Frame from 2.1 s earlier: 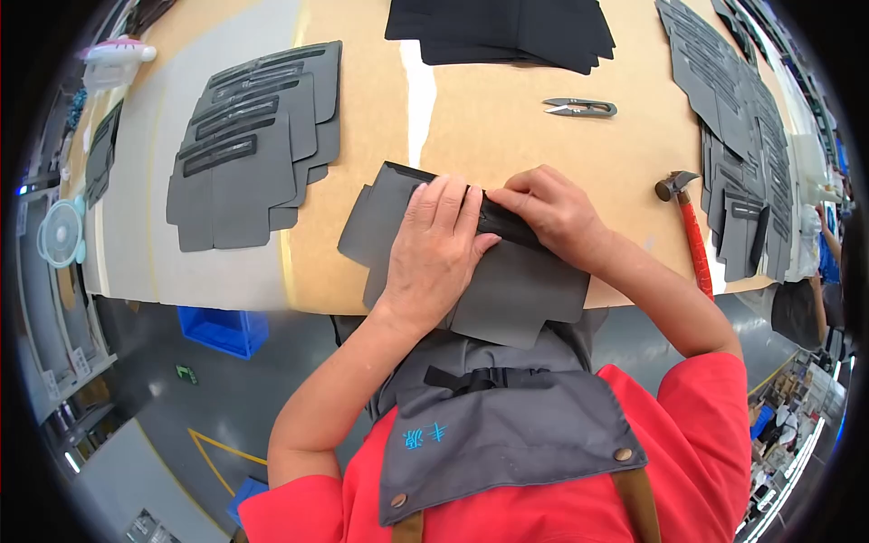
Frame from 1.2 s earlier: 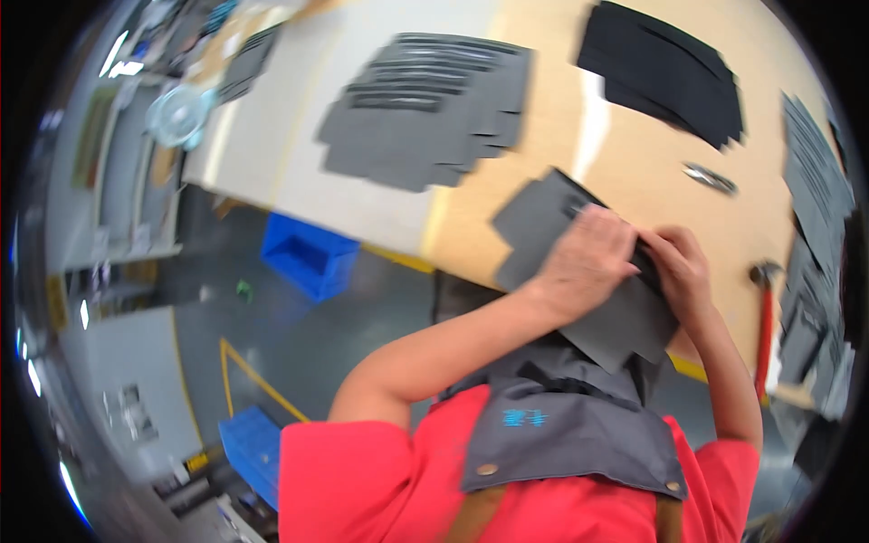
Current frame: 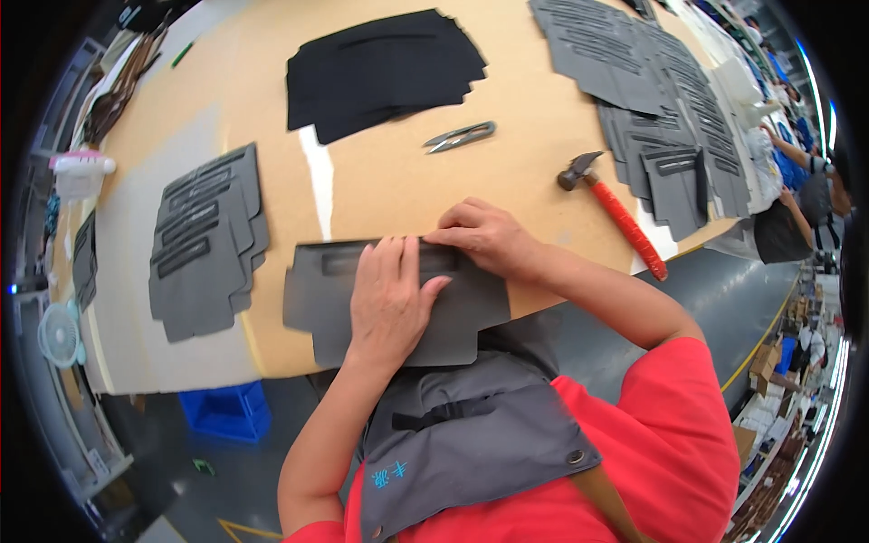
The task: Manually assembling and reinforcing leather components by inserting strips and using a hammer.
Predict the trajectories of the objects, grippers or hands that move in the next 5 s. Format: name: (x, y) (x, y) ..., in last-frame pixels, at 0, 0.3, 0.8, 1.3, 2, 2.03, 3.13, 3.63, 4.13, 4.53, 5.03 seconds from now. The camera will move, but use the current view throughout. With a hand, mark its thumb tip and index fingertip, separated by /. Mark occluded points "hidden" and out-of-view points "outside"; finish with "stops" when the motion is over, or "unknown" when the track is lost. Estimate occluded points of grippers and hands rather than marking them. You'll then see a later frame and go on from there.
gray leather panel with a slot: (396, 296) (393, 300) (390, 299) (386, 300) (425, 254) (424, 255) (427, 258) (423, 260) (423, 259) (431, 253) (436, 261)
metal thread snips: (460, 137) (460, 137) (460, 137) (460, 137) (435, 155) (422, 164) (420, 198) (413, 222) (411, 264) (410, 270) (425, 182)
left hand: (440, 279)/(416, 239) (455, 281)/(427, 242) (469, 284)/(441, 243) (472, 289)/(452, 246) (376, 249)/(375, 240) (378, 249)/(377, 240) (362, 249)/(367, 251) (364, 254)/(369, 259) (374, 258)/(379, 260) (385, 261)/(389, 262) (386, 262)/(390, 263)
right hand: (456, 244)/(428, 233) (468, 249)/(439, 235) (485, 255)/(463, 243) (497, 255)/(477, 249) (433, 163)/(436, 162) (423, 174)/(424, 175) (416, 204)/(406, 216) (417, 230)/(402, 213) (430, 277)/(417, 246) (433, 275)/(421, 254) (398, 193)/(415, 216)

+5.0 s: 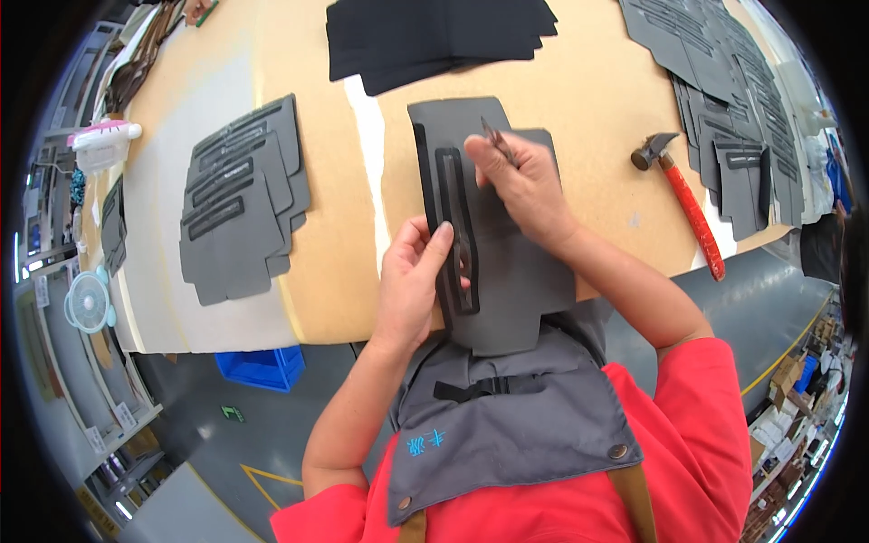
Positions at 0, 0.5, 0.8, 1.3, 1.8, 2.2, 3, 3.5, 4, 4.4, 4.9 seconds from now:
gray leather panel with a slot: (500, 228) (497, 223) (504, 215) (496, 204) (501, 206) (502, 206) (440, 199) (445, 191) (467, 191) stops
metal thread snips: (498, 143) (514, 169) (508, 171) (473, 216) (468, 219) (470, 218) (474, 189) (472, 181) (463, 269) (468, 263) (467, 261)
left hand: (445, 226)/(449, 225) (414, 195)/(430, 205) (434, 171)/(436, 185) (424, 202)/(433, 203) (436, 211)/(436, 212) (438, 213)/(438, 212) (378, 236)/(387, 244) (387, 262)/(407, 265) (404, 252)/(419, 264) (416, 257)/(426, 264) (428, 264)/(437, 262)
right hand: (465, 151)/(481, 178) (474, 162)/(512, 190) (469, 158)/(501, 185) (498, 217)/(471, 226) (487, 221)/(460, 222) (488, 220)/(462, 228) (439, 207)/(476, 207) (436, 202)/(472, 192) (486, 261)/(462, 272) stops

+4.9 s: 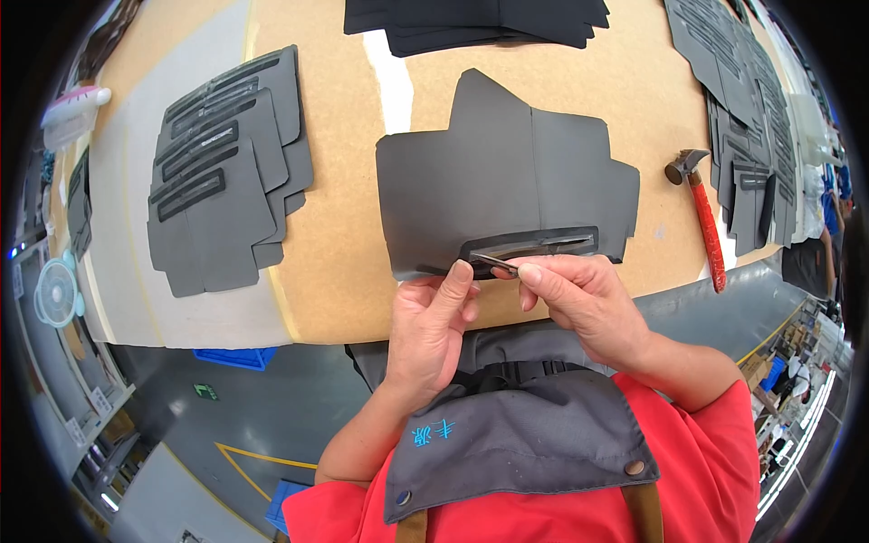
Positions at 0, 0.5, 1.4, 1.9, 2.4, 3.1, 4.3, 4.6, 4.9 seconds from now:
gray leather panel with a slot: (511, 183) (511, 183) (520, 219) (506, 252) (503, 252) hidden (509, 253) (523, 246) (526, 254)
metal thread snips: (500, 263) (500, 266) (502, 136) (507, 161) (505, 160) (493, 215) (528, 214) (505, 240) (503, 243)
left hand: (457, 264)/(464, 261) (459, 267)/(468, 262) (435, 138)/(405, 108) (461, 225)/(444, 191) (462, 225)/(455, 207) unknown
right hand: (526, 269)/(496, 271) (522, 271)/(493, 272) (512, 167)/(513, 146) (488, 188)/(507, 182) (518, 169)/(508, 147) (516, 220)/(505, 209) (546, 222)/(529, 210) (532, 244)/(512, 246) (530, 245)/(509, 247)

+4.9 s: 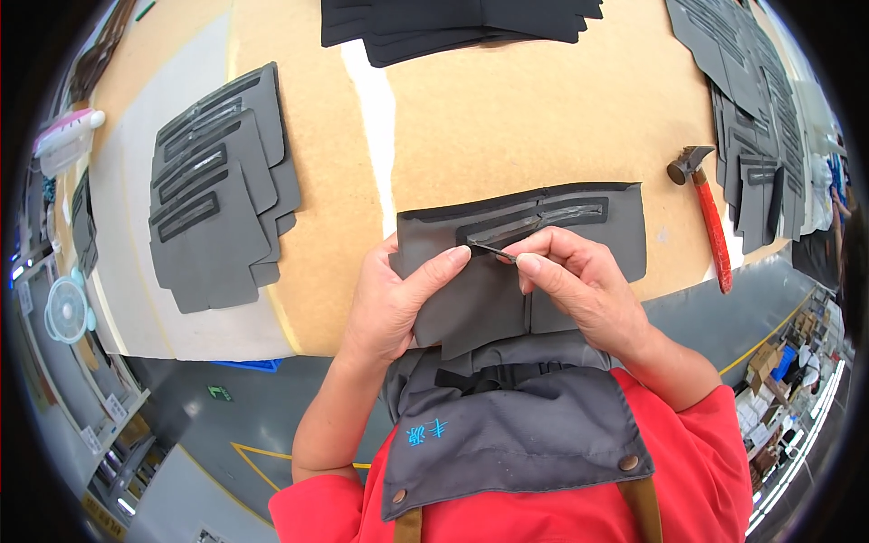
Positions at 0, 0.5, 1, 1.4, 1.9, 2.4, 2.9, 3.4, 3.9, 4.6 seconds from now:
gray leather panel with a slot: (519, 266) (520, 269) (521, 270) (505, 271) (492, 285) (496, 284) (499, 277) (503, 279) (489, 273) (496, 266)
metal thread snips: (497, 252) (499, 252) (498, 254) (581, 112) (590, 67) stops
left hand: (461, 253)/(458, 230) (466, 259)/(463, 238) (466, 258)/(460, 237) (430, 243)/(421, 222) (429, 260)/(405, 246) (415, 246)/(407, 245) (412, 236)/(404, 239) (409, 233)/(397, 230) (498, 218)/(485, 177) (526, 221)/(521, 216)
right hand: (521, 258)/(502, 258) (521, 258)/(506, 267) (520, 259)/(506, 266) (559, 151)/(568, 90) (442, 240)/(442, 232) (450, 239)/(447, 231) (475, 247)/(460, 226) (504, 236)/(497, 211) (589, 205)/(596, 186) (555, 222)/(554, 215)

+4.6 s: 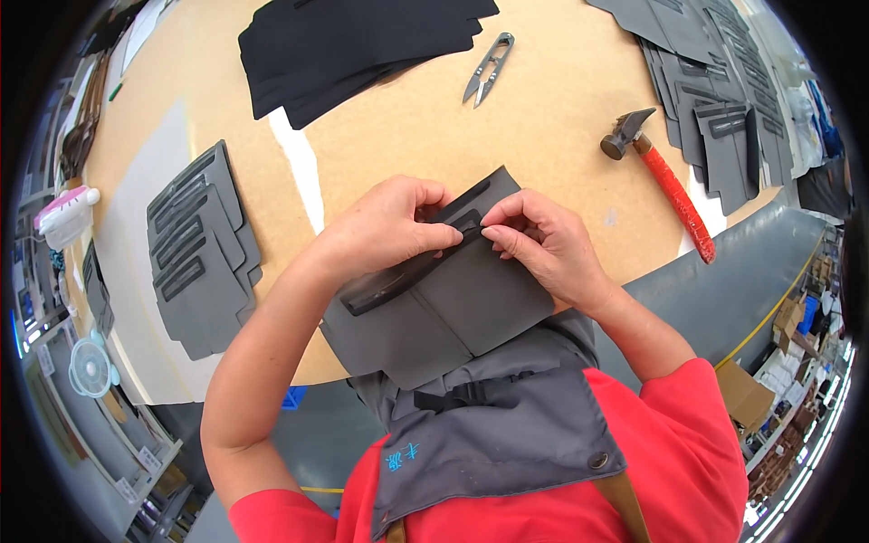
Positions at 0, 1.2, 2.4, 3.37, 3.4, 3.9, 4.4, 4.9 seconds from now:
left hand: (456, 237)/(457, 233) (431, 285)/(427, 273) (356, 292)/(303, 264) (365, 262)/(358, 261) (365, 262)/(359, 261) (364, 259)/(360, 260) (367, 249)/(360, 252) (368, 246)/(362, 248)
right hand: (488, 232)/(488, 225) (495, 203)/(502, 208) (428, 239)/(436, 217) (405, 249)/(407, 245) (405, 251)/(406, 246) (422, 259)/(383, 250) (424, 267)/(385, 247) (436, 258)/(396, 242)

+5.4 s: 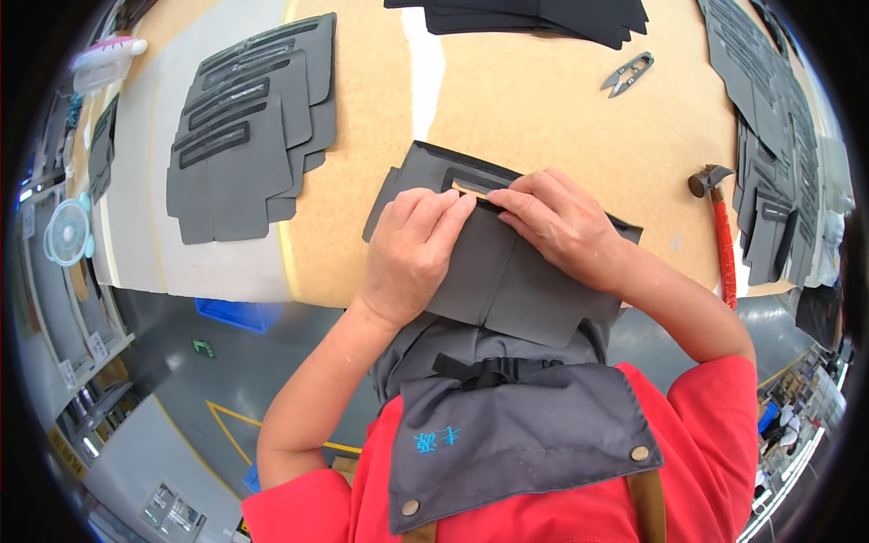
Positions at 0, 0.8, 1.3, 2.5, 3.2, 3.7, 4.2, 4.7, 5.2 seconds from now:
gray leather panel with a slot: (505, 244) (501, 250) (502, 261) (499, 272) (491, 265) (488, 265) (488, 266) (484, 267) (485, 208)
left hand: (446, 221)/(469, 198) (443, 235)/(475, 206) (470, 257)/(499, 223) (482, 276)/(515, 242) (495, 280)/(527, 241) (507, 288)/(543, 253) (520, 298)/(550, 264) (525, 306)/(556, 275) (434, 237)/(461, 211)
right hand: (523, 226)/(491, 198) (534, 236)/(518, 222) (542, 242)/(527, 228) (563, 261)/(536, 240) (561, 261)/(556, 249) (570, 270)/(564, 258) (588, 281)/(577, 271) (594, 289)/(576, 277) (540, 179)/(540, 169)

